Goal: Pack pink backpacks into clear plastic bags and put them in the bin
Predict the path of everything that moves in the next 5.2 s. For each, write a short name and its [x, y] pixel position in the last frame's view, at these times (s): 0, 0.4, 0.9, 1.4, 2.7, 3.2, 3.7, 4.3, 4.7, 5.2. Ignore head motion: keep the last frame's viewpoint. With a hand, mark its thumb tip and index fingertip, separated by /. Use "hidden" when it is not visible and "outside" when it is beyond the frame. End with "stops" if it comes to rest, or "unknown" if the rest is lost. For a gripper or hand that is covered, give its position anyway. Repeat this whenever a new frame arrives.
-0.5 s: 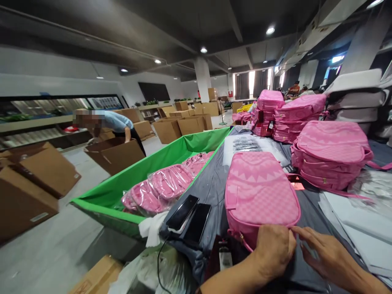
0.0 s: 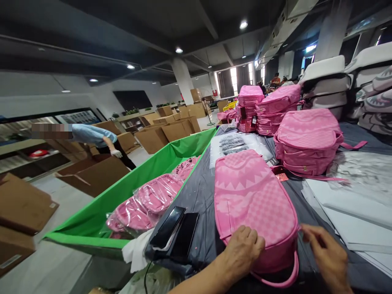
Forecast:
pink patterned backpack: [255, 204] [247, 200] [248, 201] [250, 197] [247, 196] [255, 199] [240, 196] [238, 191] stops
white tissue paper sheet: hidden hidden hidden hidden hidden hidden hidden [375, 239] [380, 242] outside
left hand: [259, 246]/[255, 248] [269, 250]/[261, 248] [296, 258]/[290, 247] [309, 260]/[298, 235] [271, 272]/[268, 271] [232, 224]/[231, 213] [250, 277]/[242, 262] [233, 231]/[231, 212] [227, 230]/[230, 212] outside/[324, 288]
right hand: [303, 230]/[300, 227] [277, 183]/[277, 183] [295, 241]/[289, 232] [262, 276]/[261, 262] [292, 225]/[293, 220] [276, 234]/[285, 236] [204, 293]/[211, 284] [388, 262]/outside outside [329, 275]/[339, 283]

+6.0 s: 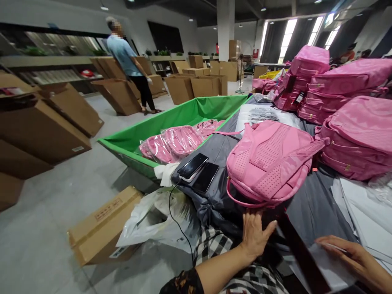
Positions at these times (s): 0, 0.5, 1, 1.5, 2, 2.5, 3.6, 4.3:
white tissue paper sheet: [318, 268] [307, 272] [295, 261] [284, 244] [282, 239] [277, 221] [270, 219] [270, 220]
left hand: [277, 223]/[268, 212] [292, 227]/[284, 224] [262, 225]/[261, 227] [277, 237]/[276, 238] [271, 208]/[263, 211] [268, 215]/[262, 209] [268, 209]/[261, 208] [273, 210]/[271, 212]
right hand: [319, 245]/[310, 250] [307, 262]/[319, 284] [290, 240]/[294, 249] [268, 211]/[272, 210] [272, 210]/[273, 209] [283, 205]/[281, 204] [270, 221]/[266, 216] [272, 217]/[268, 209]

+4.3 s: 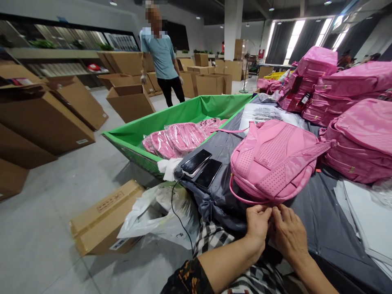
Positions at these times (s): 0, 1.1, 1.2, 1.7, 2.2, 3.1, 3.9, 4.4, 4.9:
pink patterned backpack: [274, 161] [274, 161] [274, 161] [274, 161] [274, 161] [274, 161] [275, 163] [289, 192] [277, 184]
white tissue paper sheet: [273, 219] [280, 236] [278, 237] [277, 234] [283, 236] [280, 234] [285, 238] hidden hidden
left hand: [277, 209]/[275, 211] [275, 214]/[269, 206] [272, 212]/[268, 206] [269, 212]/[269, 207] [280, 212]/[272, 209] [278, 210]/[278, 205] [280, 209]/[276, 204] [239, 196]/[236, 204] [261, 127]/[257, 126]
right hand: [275, 216]/[271, 208] [351, 246]/[345, 243] outside outside outside [282, 209]/[283, 213] [278, 205]/[277, 218] unknown

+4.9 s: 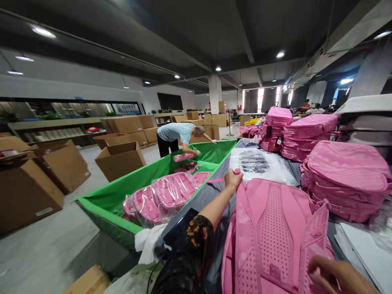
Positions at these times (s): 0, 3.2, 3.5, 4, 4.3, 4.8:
pink patterned backpack: [276, 241] [278, 245] [271, 234] [278, 262] [284, 287] [280, 278]
left hand: [244, 177]/[241, 177] outside [259, 184]/[254, 181] [255, 204]/[257, 194] [252, 217]/[256, 211] [257, 200]/[256, 200]
right hand: [303, 259]/[306, 265] [280, 192]/[283, 185] [281, 195]/[280, 186] [282, 212]/[282, 202] [287, 228]/[284, 218] [274, 206]/[276, 202]

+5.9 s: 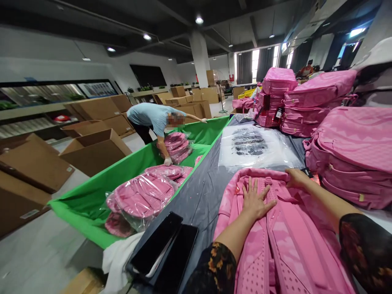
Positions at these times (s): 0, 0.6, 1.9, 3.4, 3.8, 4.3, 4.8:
pink patterned backpack: [279, 233] [274, 250] [283, 259] [259, 217] [272, 219] [272, 260] [272, 260]
clear plastic bag: [254, 146] [254, 146] [254, 146] [247, 145] [250, 147] [259, 201] [252, 211]
left hand: [279, 201]/[270, 185] [281, 230]/[281, 227] [281, 278]/[266, 224] [271, 216]/[264, 194] [266, 208]/[264, 197] [266, 226]/[260, 236] [246, 259]/[257, 228]
right hand: [289, 183]/[286, 177] [272, 235]/[265, 218] outside [252, 162]/[255, 165] [262, 165]/[264, 168] [267, 239]/[280, 238] [251, 218]/[245, 218]

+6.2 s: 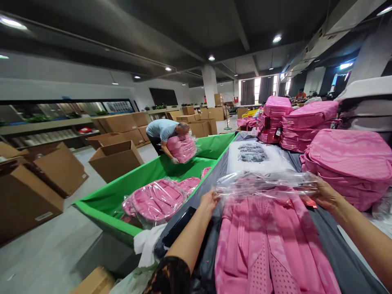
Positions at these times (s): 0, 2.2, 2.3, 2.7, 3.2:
pink patterned backpack: [269, 245] hidden [276, 255] [266, 203] [266, 203]
clear plastic bag: [265, 185] hidden [277, 253] [274, 233] [276, 233]

